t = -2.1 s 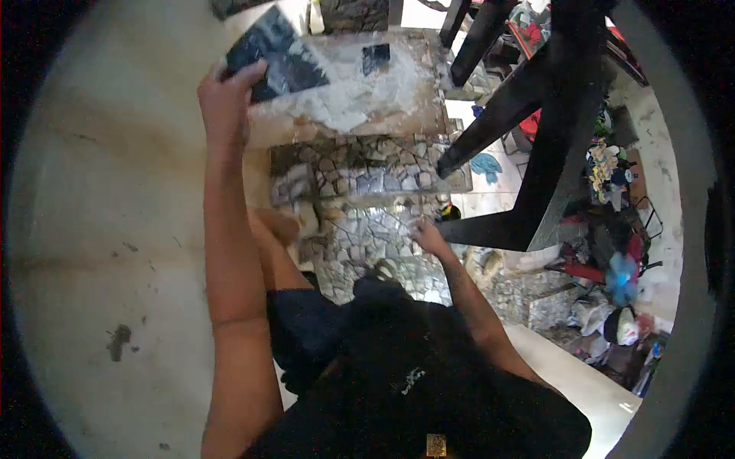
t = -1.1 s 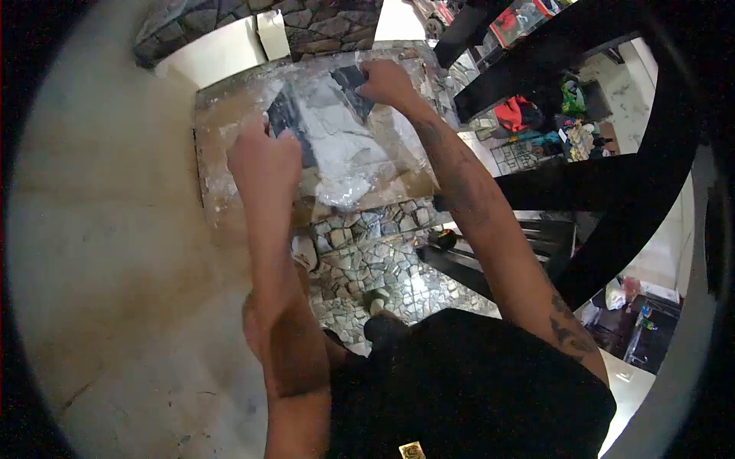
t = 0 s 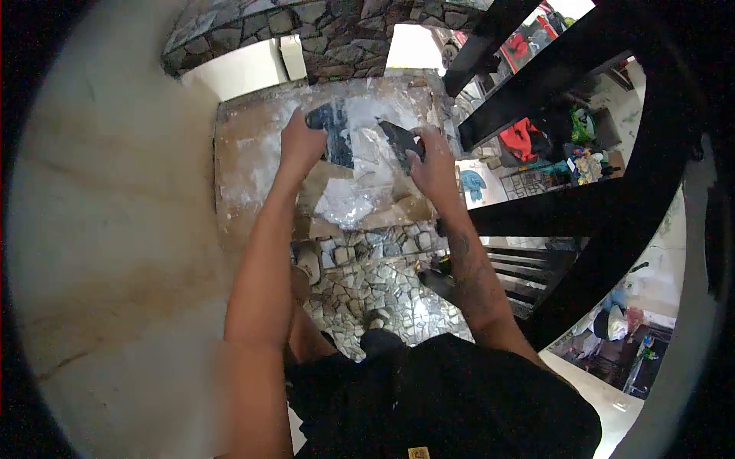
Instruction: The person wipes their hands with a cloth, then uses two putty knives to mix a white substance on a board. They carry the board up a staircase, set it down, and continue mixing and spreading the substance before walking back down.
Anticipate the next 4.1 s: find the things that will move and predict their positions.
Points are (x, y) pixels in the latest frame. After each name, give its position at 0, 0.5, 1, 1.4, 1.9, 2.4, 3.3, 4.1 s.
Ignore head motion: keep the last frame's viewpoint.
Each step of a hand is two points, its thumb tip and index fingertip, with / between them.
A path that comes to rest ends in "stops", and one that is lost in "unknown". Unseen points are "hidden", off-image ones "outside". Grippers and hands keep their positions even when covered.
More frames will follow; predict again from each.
wide metal putty knife: (333, 132) (330, 120) (315, 141) (318, 141) (301, 132) (353, 138) (354, 137) (288, 117)
dark metal putty knife: (401, 143) (407, 147) (395, 166) (384, 144) (382, 133) (388, 149) (404, 146) (388, 139)
left hand: (317, 133)/(305, 110) (323, 136)/(319, 128) (305, 148)/(306, 138) (304, 140)/(308, 132) (289, 123)/(281, 117) (341, 125)/(328, 114) (351, 160)/(357, 149) (285, 112)/(270, 107)
right hand: (414, 155)/(414, 136) (406, 164)/(407, 141) (406, 173)/(395, 162) (394, 153)/(385, 148) (395, 141)/(386, 135) (388, 141)/(386, 128) (418, 155)/(415, 142) (410, 146)/(397, 131)

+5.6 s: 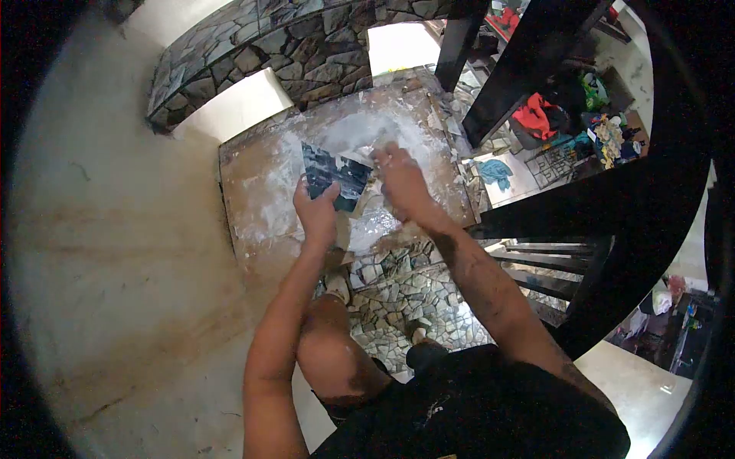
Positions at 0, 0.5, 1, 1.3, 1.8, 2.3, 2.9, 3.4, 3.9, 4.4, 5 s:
wide metal putty knife: (334, 177) (343, 180) (350, 190) (370, 200) (254, 170) stops
dark metal putty knife: (377, 168) (373, 189) (409, 174) (398, 165) (387, 176) (375, 153) (366, 143) (354, 168) (357, 152) (328, 161) (329, 148)
left hand: (336, 183)/(325, 173) (344, 187)/(335, 179) (346, 215)/(344, 210) (356, 219)/(356, 213) (257, 187)/(252, 176) stops
right hand: (393, 176)/(377, 156) (388, 184)/(374, 165) (428, 184)/(418, 167) (415, 181)/(398, 167) (397, 175)/(391, 173) (386, 161)/(378, 156) (382, 148)/(366, 148) (369, 160)/(355, 161) (370, 148)/(355, 155) (342, 161)/(342, 160) (344, 155)/(341, 158)

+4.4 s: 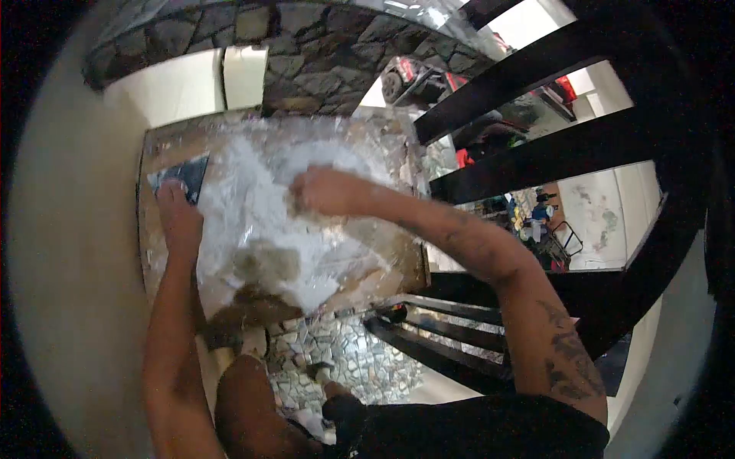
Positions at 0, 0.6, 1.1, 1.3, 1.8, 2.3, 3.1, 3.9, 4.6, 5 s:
dark metal putty knife: (294, 195) (302, 179) (297, 210) (285, 185) (304, 199) (274, 198) (301, 200) (283, 187) (270, 192) (269, 194)
right hand: (313, 201)/(311, 198) (322, 196)/(314, 197) (311, 199)/(297, 203) (310, 195)/(304, 198) (311, 207)/(305, 208) (300, 204)/(291, 209) (302, 207)/(290, 213) (304, 201)/(290, 204) (290, 201)/(282, 203) (283, 209)/(277, 209)

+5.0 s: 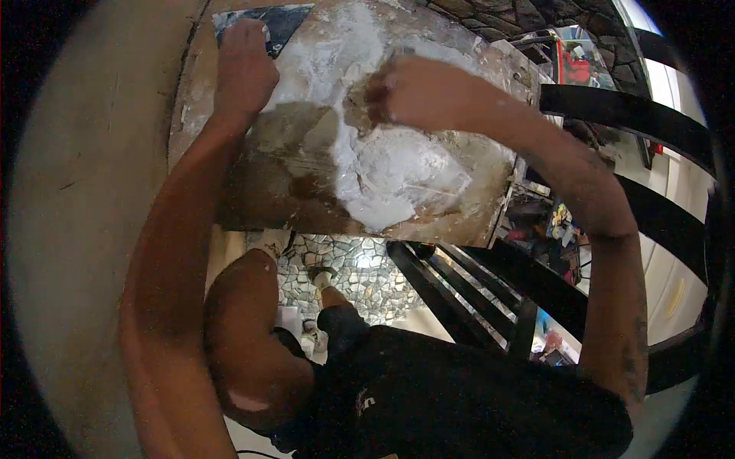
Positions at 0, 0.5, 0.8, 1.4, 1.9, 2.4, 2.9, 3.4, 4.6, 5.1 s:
wide metal putty knife: (271, 24) (271, 23) (272, 24) (272, 23) (271, 22) (273, 22) (268, 33) (466, 170) (572, 171) (528, 133)
dark metal putty knife: (386, 85) (402, 98) (420, 103) (416, 97) (369, 86) (401, 94) (439, 97) (478, 135) (540, 188) (563, 190)
left hand: (259, 50)/(263, 25) (256, 51)/(260, 25) (258, 50)/(261, 26) (256, 52)/(260, 28) (255, 46)/(260, 23) (257, 49)/(259, 25) (250, 50)/(234, 26) (455, 168)/(424, 94) (561, 158)/(573, 128) (517, 121)/(518, 103)
right hand: (399, 112)/(388, 108) (404, 116)/(395, 110) (412, 121)/(409, 111) (416, 120)/(401, 117) (396, 108)/(394, 102) (408, 121)/(395, 114) (464, 104)/(466, 95) (475, 128)/(482, 126) (543, 202)/(551, 208) (564, 206)/(573, 214)

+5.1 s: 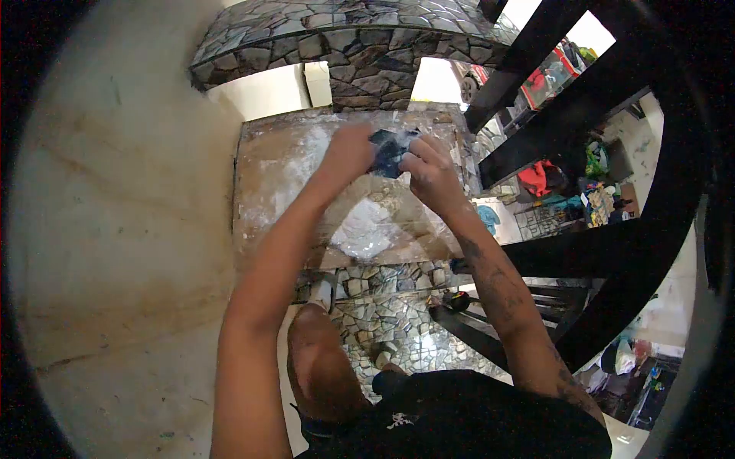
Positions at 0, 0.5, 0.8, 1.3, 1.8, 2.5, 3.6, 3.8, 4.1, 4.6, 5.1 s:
wide metal putty knife: (385, 147) (380, 180) (374, 190) (382, 182) (366, 184) (359, 133) (286, 167) stops
dark metal putty knife: (397, 157) (430, 158) (397, 191) (389, 161) (406, 145) (421, 151) (420, 227) (407, 215) (404, 191) (358, 158) (402, 188)
left hand: (371, 146)/(368, 137) (375, 201)/(377, 195) (391, 219)/(389, 213) (386, 216)/(388, 209) (364, 204)/(362, 196) (361, 132)/(352, 128) (271, 157)/(264, 156) stops
right hand: (418, 166)/(413, 164) (447, 163)/(447, 149) (416, 194)/(408, 181) (412, 163)/(401, 153) (428, 142)/(422, 137) (439, 157)/(448, 151) (429, 231)/(438, 235) (418, 217)/(425, 222) (408, 181)/(411, 182) (379, 160)/(367, 153) (409, 185)/(413, 171)

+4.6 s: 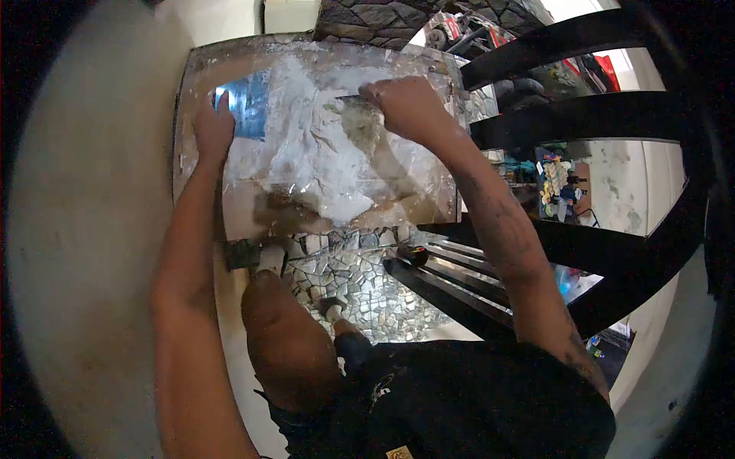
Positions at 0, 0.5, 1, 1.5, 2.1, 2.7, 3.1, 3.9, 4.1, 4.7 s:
wide metal putty knife: (245, 106) (246, 106) (245, 105) (247, 106) (242, 105) (412, 122) (380, 110) (249, 110) stops
dark metal putty knife: (356, 99) (407, 144) (376, 157) (400, 184) (447, 143) (421, 117) (443, 126) (359, 227) stops
left hand: (226, 93)/(215, 91) (225, 94)/(213, 97) (225, 92)/(213, 93) (225, 94)/(211, 93) (223, 96)/(210, 92) (408, 111)/(388, 88) (376, 99)/(352, 75) (226, 106)/(215, 111) stops
right hand: (385, 105)/(369, 94) (417, 141)/(423, 126) (382, 183)/(369, 170) (419, 184)/(426, 188) (458, 145)/(468, 135) (429, 112)/(440, 101) (455, 124)/(470, 113) (364, 259)/(360, 252) (355, 253)/(347, 243) (352, 251)/(349, 245)

